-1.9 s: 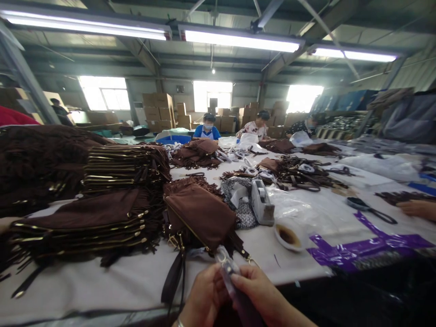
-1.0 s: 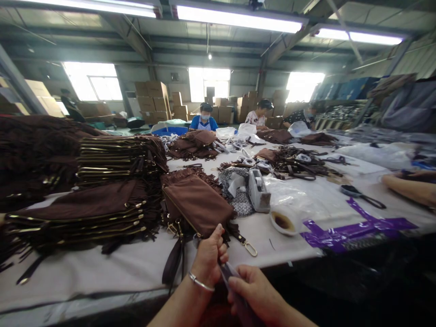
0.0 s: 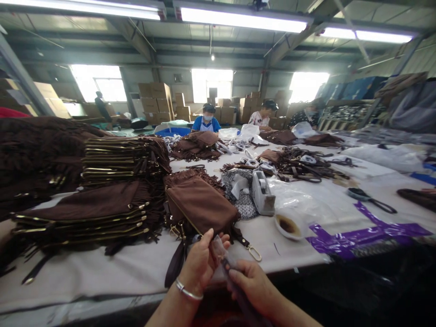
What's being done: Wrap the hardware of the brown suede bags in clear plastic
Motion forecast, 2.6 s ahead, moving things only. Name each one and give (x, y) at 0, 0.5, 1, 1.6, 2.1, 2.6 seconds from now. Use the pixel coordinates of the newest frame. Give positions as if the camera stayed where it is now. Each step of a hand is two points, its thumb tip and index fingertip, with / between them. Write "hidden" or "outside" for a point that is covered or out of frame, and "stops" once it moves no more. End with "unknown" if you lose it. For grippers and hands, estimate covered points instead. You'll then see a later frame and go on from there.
brown wrist strap with gold clasp: (233, 276) (232, 281) (232, 285) (233, 288) (228, 287) (221, 285)
clear plastic wrap piece: (223, 254) (223, 255) (222, 251) (223, 261) (219, 258) (214, 255)
right hand: (228, 269)/(229, 282) (223, 263)/(226, 275) (224, 262)/(225, 275) (225, 266)/(227, 279) (222, 269)/(223, 280) (215, 275)/(217, 293)

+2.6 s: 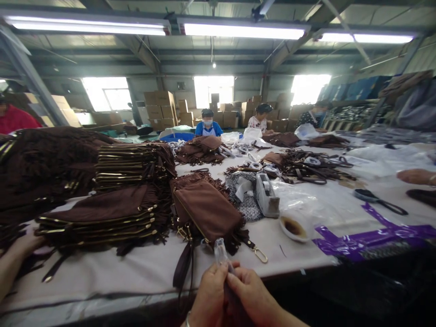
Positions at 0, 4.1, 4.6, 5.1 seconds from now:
brown wrist strap with gold clasp: (228, 283) hidden hidden (205, 265)
clear plastic wrap piece: (221, 254) hidden hidden (206, 247)
right hand: (223, 273)/(225, 292) (276, 194)/(275, 197) (279, 204)/(276, 205) (223, 255)/(220, 263)

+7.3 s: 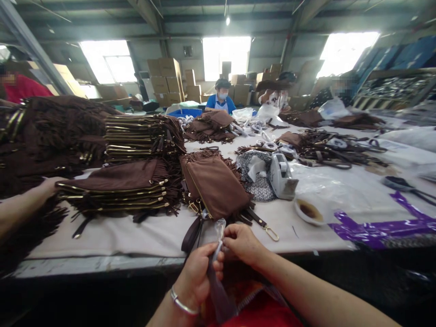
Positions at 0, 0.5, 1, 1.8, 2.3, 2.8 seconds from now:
brown wrist strap with gold clasp: (215, 268) (221, 259) (229, 261) (229, 261) (232, 266) (231, 257)
left hand: (219, 245)/(222, 248) (222, 243)/(225, 256) (223, 243)/(225, 240) (224, 240)/(221, 247) (222, 244)/(222, 253) (231, 251)/(235, 249)
right hand: (225, 241)/(222, 243) (222, 238)/(223, 246) (228, 242)/(229, 246) (228, 241)/(228, 246) (227, 248)/(233, 253) (230, 248)/(230, 254)

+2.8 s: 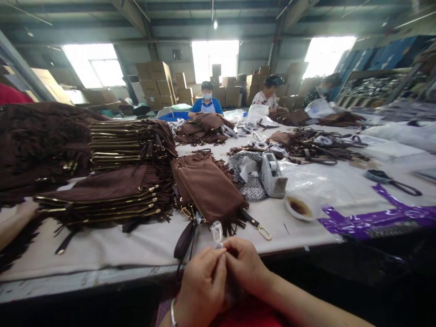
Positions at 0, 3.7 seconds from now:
left hand: (222, 256)/(226, 253) (207, 211)/(204, 218)
right hand: (223, 252)/(223, 258) (246, 241)/(245, 242)

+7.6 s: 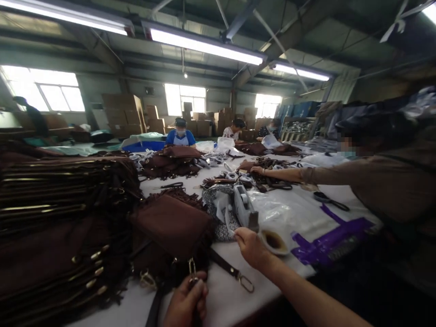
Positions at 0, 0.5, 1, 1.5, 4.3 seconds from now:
brown wrist strap with gold clasp: (193, 283) (195, 304) (197, 304) (198, 312) (218, 278)
clear plastic wrap piece: hidden (229, 313) (217, 307) (217, 303) hidden
brown suede fringed bag: (172, 223) (173, 226) (173, 226) (175, 226) (177, 229)
left hand: (205, 278)/(205, 276) (218, 306)/(217, 309) (222, 304)/(221, 304) outside (215, 264)/(218, 260)
right hand: (236, 235)/(235, 242) (226, 274)/(232, 281) (215, 269)/(219, 280) (226, 277)/(229, 286) (222, 286)/(220, 295)

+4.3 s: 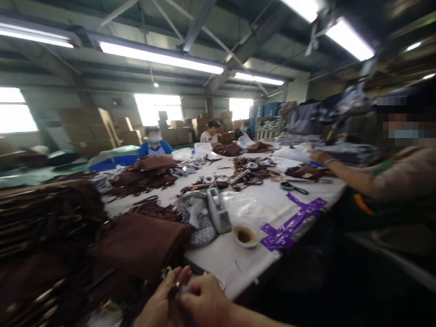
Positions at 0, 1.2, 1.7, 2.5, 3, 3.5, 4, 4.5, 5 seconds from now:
brown wrist strap with gold clasp: (181, 292) outside outside outside outside outside outside outside outside
clear plastic wrap piece: hidden (162, 310) (163, 308) (164, 305) (167, 302) (167, 297) stops
left hand: (178, 278)/(182, 273) (158, 293)/(162, 293) unknown
right hand: (185, 299)/(183, 310) (161, 290)/(168, 300) (167, 289)/(166, 271) (167, 283)/(168, 280) outside (168, 317)/(169, 326) (174, 311)/(181, 325) (170, 310)/(178, 323) (175, 312)/(182, 320)

